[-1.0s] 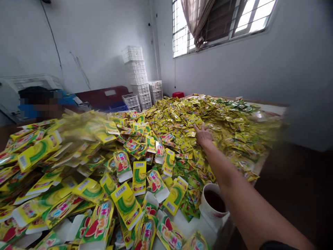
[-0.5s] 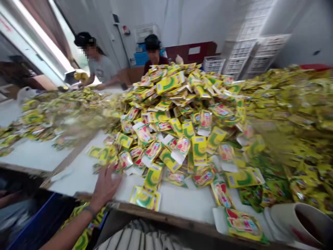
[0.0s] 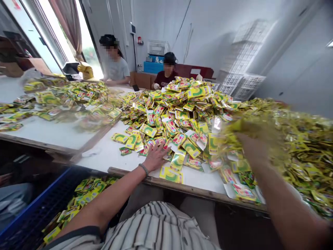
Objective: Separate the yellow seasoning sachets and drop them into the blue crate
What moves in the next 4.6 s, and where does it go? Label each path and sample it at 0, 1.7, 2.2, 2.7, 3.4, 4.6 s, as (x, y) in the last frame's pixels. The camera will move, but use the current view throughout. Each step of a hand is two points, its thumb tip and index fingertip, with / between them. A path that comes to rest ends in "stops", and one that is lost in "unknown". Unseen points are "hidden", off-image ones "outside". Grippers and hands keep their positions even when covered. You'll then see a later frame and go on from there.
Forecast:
yellow watermelon-print carton: hidden (150, 148) (150, 148) (149, 149) (136, 161) (134, 174)
handful of yellow sachets: (240, 133) (169, 155) (169, 155) (169, 155) hidden hidden
right hand: (234, 132)/(235, 128) (245, 153)/(245, 151) unknown

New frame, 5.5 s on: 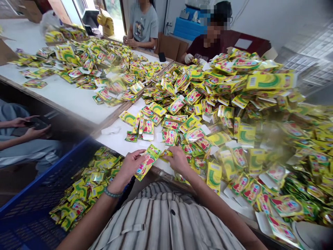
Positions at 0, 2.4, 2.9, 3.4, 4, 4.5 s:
yellow watermelon-print carton: (147, 162) hidden hidden (159, 165) (157, 152) (162, 163)
left hand: (150, 155)/(149, 151) (158, 163)/(158, 157) (162, 162)/(161, 156) (159, 154)/(159, 150) (153, 147)/(151, 140) (160, 159)/(158, 148)

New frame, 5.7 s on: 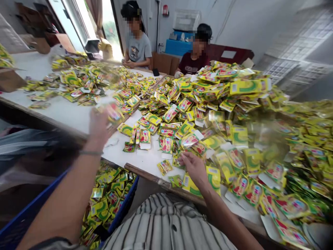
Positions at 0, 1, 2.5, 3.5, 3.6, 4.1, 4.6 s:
yellow watermelon-print carton: (166, 144) (155, 151) (146, 173) (149, 176) (148, 174) (148, 169) (148, 175)
small yellow sachet: hidden hidden hidden hidden hidden (167, 152) (159, 159)
left hand: (109, 110)/(101, 109) (153, 154)/(150, 145) (149, 165)/(148, 161) (152, 166)/(152, 164) (151, 164)/(151, 162) (149, 161)/(148, 160) (151, 164)/(151, 162)
right hand: (181, 155)/(180, 157) (169, 146)/(165, 147) (161, 159)/(161, 152) (163, 163)/(159, 163) (163, 161)/(161, 161) (166, 152)/(170, 147) (159, 161)/(164, 162)

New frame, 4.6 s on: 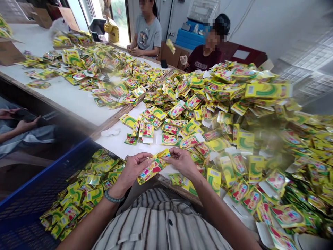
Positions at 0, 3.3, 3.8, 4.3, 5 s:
yellow watermelon-print carton: (151, 169) hidden (161, 195) (142, 100) hidden

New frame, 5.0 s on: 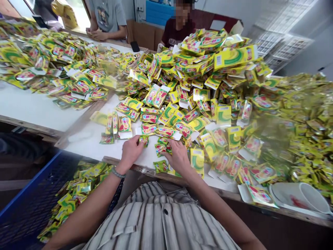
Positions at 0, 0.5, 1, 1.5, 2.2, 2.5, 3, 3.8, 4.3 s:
yellow watermelon-print carton: (167, 131) (167, 131) (167, 131) (167, 131) (157, 132) (161, 134) (152, 143) (150, 145) (145, 154)
small green sachet: (144, 140) (146, 149) (148, 149) (148, 149) hidden hidden hidden hidden hidden
small yellow sachet: hidden (164, 147) (163, 146) (159, 148) (174, 142) (182, 140) (176, 132) hidden hidden
left hand: (145, 140)/(143, 142) (147, 146)/(144, 144) (149, 146)/(147, 147) (155, 150)/(153, 149) (160, 137)/(158, 132) (159, 136)/(157, 130) (154, 143)/(154, 142) (155, 147)/(156, 142) (155, 147)/(156, 146)
right hand: (163, 151)/(165, 141) (171, 151)/(172, 149) (166, 141)/(165, 140) (158, 150)/(160, 143) (169, 143)/(170, 141) (177, 139)/(178, 138) (173, 130)/(173, 128) (164, 139)/(165, 137) (155, 146)/(156, 142)

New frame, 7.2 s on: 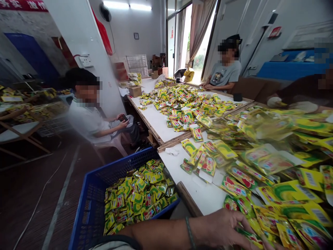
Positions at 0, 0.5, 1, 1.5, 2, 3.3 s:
yellow watermelon-print carton: (252, 240) outside hidden hidden hidden hidden
yellow watermelon-print carton: hidden hidden hidden hidden (278, 237) (248, 245)
left hand: outside/(249, 236) (268, 246)/(258, 238) (267, 243)/(257, 243) (270, 243)/(250, 230) (264, 237)/(268, 218) (267, 247)/(257, 233)

